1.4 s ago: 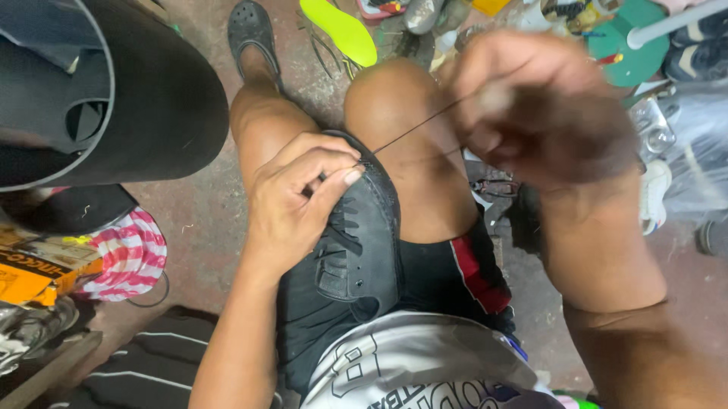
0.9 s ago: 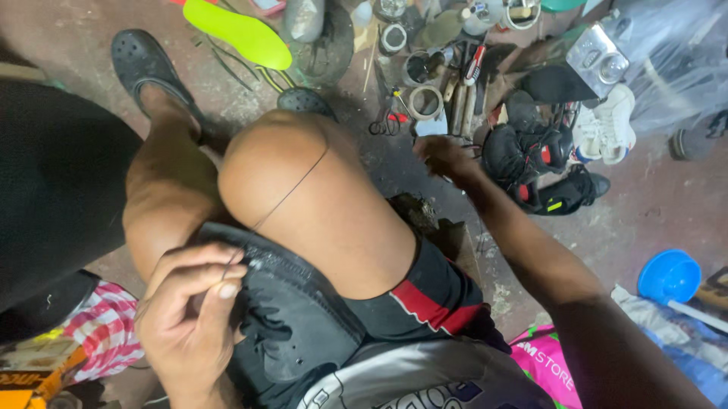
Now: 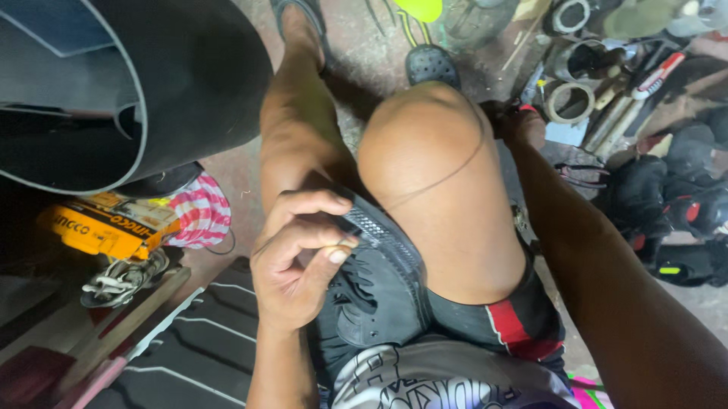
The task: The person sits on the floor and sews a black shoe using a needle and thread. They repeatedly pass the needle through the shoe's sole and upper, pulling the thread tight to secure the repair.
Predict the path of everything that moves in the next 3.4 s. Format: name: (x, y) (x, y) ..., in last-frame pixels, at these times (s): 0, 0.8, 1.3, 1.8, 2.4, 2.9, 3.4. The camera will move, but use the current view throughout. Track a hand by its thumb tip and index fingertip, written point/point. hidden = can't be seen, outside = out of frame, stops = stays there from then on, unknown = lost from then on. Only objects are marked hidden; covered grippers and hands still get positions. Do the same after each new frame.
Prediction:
black lace-up shoe: (375, 273) (382, 274) (379, 287) (381, 290) (378, 262) (364, 284) (316, 291)
large scissors with red and black handles: (526, 100) (554, 146) (471, 291) (448, 319) (492, 306) (533, 158) (512, 109)
black thread: (444, 180) (438, 180) (411, 199) (408, 206) hidden hidden hidden
left hand: (343, 242)/(340, 241) (359, 244)/(354, 237) (363, 241)/(360, 231) (369, 248)/(362, 241) (168, 146)/(137, 124) (344, 252)/(350, 215) (256, 255)/(258, 222)
right hand: (491, 109)/(522, 112) (543, 208)/(550, 209) (495, 339)/(532, 319) (477, 359)/(510, 358) (526, 329)/(559, 330) (532, 188)/(528, 194) (495, 136)/(509, 136)

